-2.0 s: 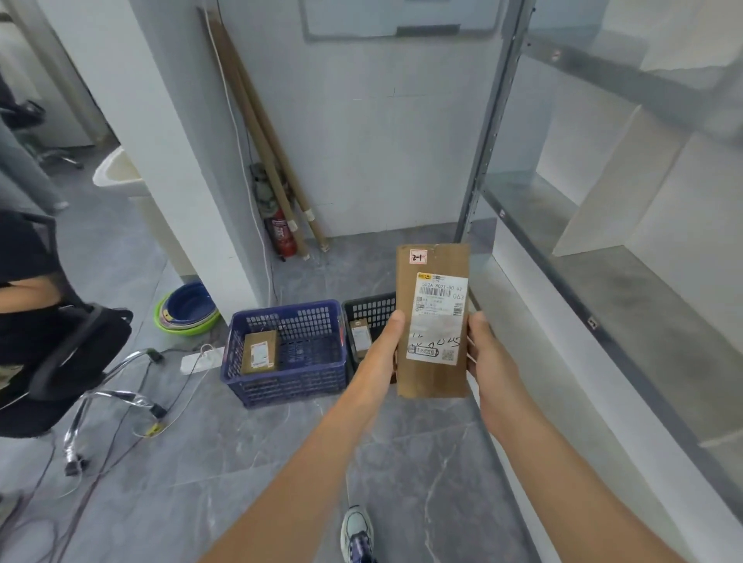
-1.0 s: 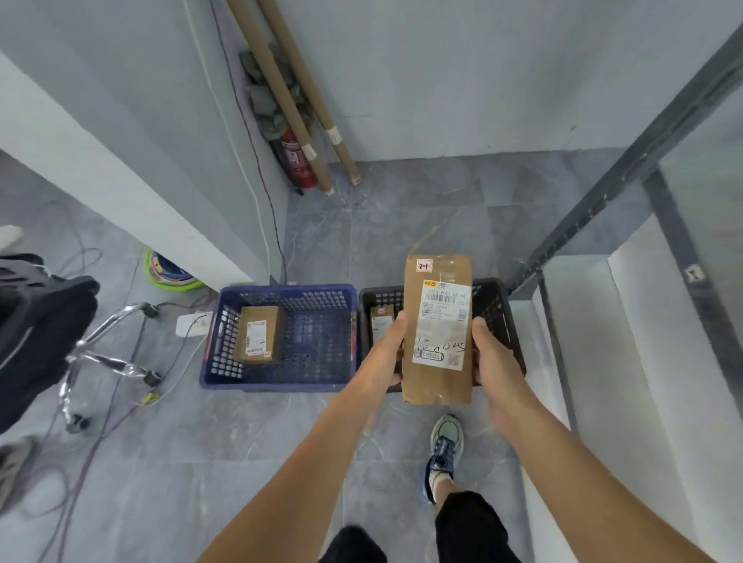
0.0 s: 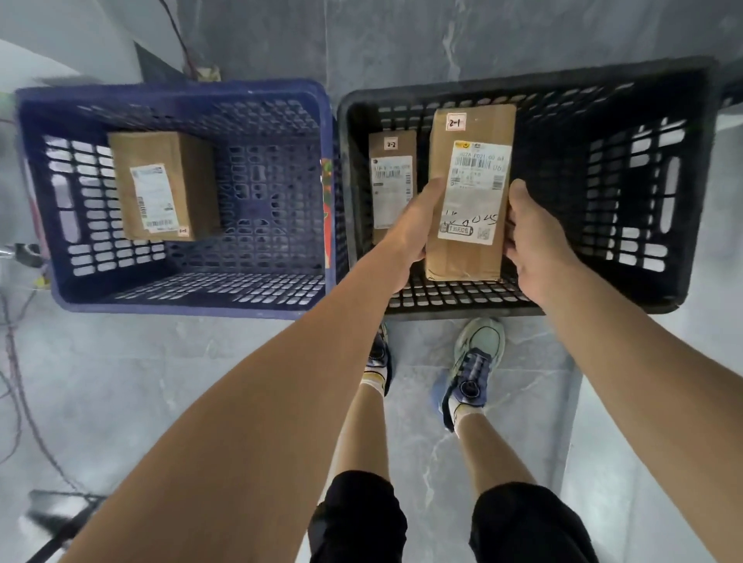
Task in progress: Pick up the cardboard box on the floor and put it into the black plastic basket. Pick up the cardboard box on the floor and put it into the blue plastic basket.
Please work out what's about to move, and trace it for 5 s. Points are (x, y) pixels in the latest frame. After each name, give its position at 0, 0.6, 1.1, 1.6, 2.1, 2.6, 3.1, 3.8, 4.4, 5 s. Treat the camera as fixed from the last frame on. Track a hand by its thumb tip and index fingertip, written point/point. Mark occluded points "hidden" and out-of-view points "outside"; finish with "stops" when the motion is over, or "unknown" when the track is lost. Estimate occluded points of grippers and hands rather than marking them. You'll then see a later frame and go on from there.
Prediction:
long cardboard box with yellow-marked label: (469, 193) (445, 186) (445, 190) (448, 198) stops
left hand: (445, 173)/(452, 200) (433, 172)/(435, 188) (435, 175)/(430, 192) (444, 134)/(451, 153) unknown
right hand: (511, 181)/(480, 195) (474, 179)/(453, 185) (472, 185)/(451, 191) (534, 141)/(500, 145) unknown

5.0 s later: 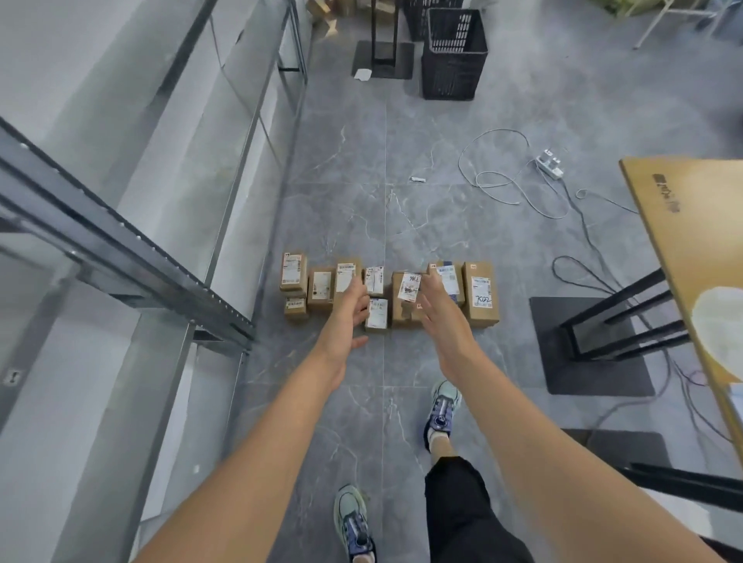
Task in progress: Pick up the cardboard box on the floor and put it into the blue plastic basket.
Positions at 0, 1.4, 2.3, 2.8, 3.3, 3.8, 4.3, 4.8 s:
printed cardboard box marked 7786: (407, 298) (409, 289) (400, 226) (339, 91) outside hidden hidden hidden
left hand: (358, 277)/(366, 284) (396, 278)/(395, 286) (378, 222)/(388, 228) (296, 106)/(318, 100) outside unknown
right hand: (424, 273)/(407, 278) (424, 279)/(422, 286) (422, 210)/(407, 224) (375, 57)/(346, 81) (44, 134)/(14, 228) unknown

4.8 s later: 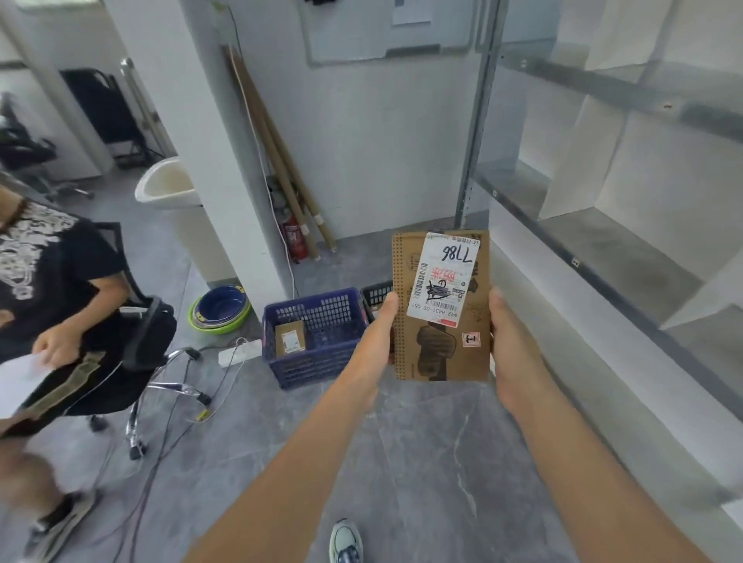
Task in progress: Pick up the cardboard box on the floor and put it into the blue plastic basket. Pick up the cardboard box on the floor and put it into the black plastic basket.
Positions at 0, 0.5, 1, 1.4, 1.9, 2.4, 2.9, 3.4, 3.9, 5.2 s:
printed cardboard box marked 7786: (441, 305) (304, 223) (305, 207) (299, 218) (292, 253) (305, 296) (313, 316) (312, 320) (312, 319) (308, 229)
left hand: (394, 298)/(416, 310) (301, 254)/(316, 263) (292, 233)/(305, 244) (284, 237)/(299, 247) (284, 265)/(294, 272) (297, 297)/(301, 315) (306, 316)/(307, 330) (310, 321)/(310, 329) (311, 326)/(311, 330) (323, 179)/(326, 190)
right hand: (498, 289)/(461, 293) (370, 242)/(355, 251) (340, 222)/(335, 239) (332, 234)/(324, 242) (319, 263)/(312, 270) (322, 295)/(323, 308) (326, 319)/(324, 324) (325, 320)/(326, 331) (322, 314)/(325, 325) (358, 173)/(358, 179)

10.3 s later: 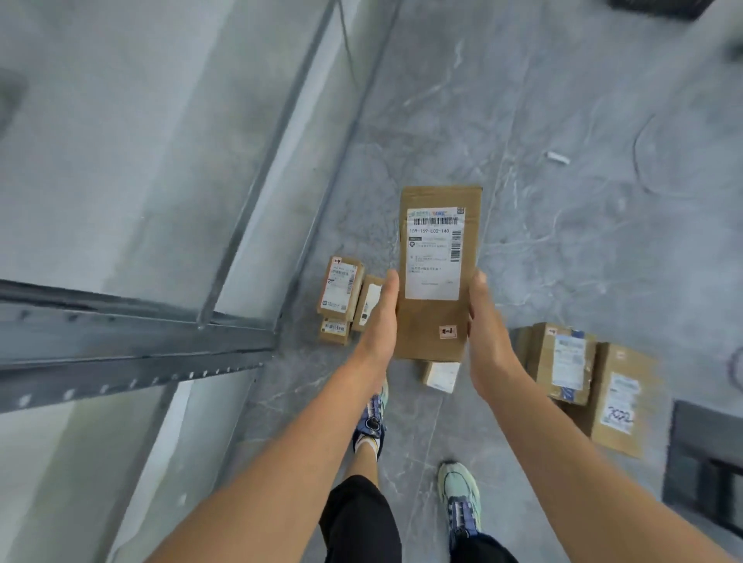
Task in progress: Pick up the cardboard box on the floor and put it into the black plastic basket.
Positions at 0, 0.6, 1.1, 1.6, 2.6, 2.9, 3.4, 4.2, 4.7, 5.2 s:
long cardboard box with white label: (438, 273) hidden hidden hidden hidden hidden hidden outside outside outside

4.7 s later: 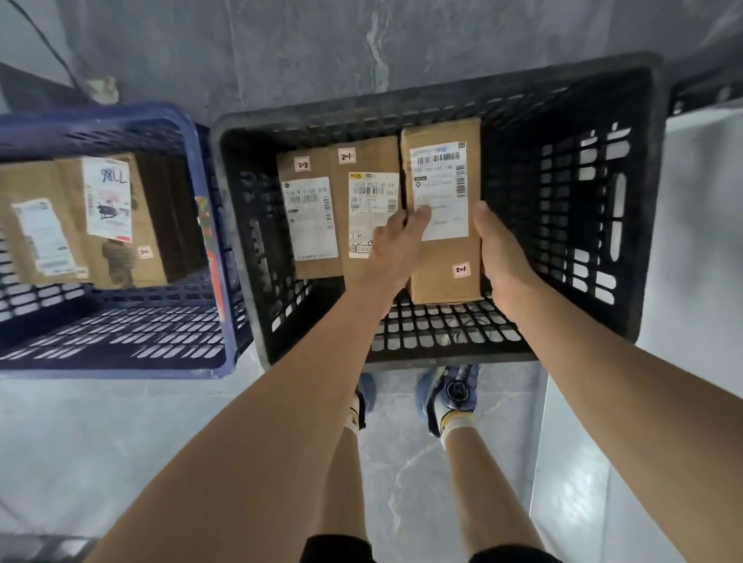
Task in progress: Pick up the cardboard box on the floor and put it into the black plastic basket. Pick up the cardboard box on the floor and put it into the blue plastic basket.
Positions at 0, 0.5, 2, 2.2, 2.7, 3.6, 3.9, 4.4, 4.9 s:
long cardboard box with white label: (443, 211) (437, 209) (447, 248) (447, 248) (447, 248) hidden hidden hidden hidden
left hand: (435, 197)/(416, 211) (449, 218)/(442, 227) unknown
right hand: (476, 201)/(451, 209) (466, 190)/(451, 200) unknown

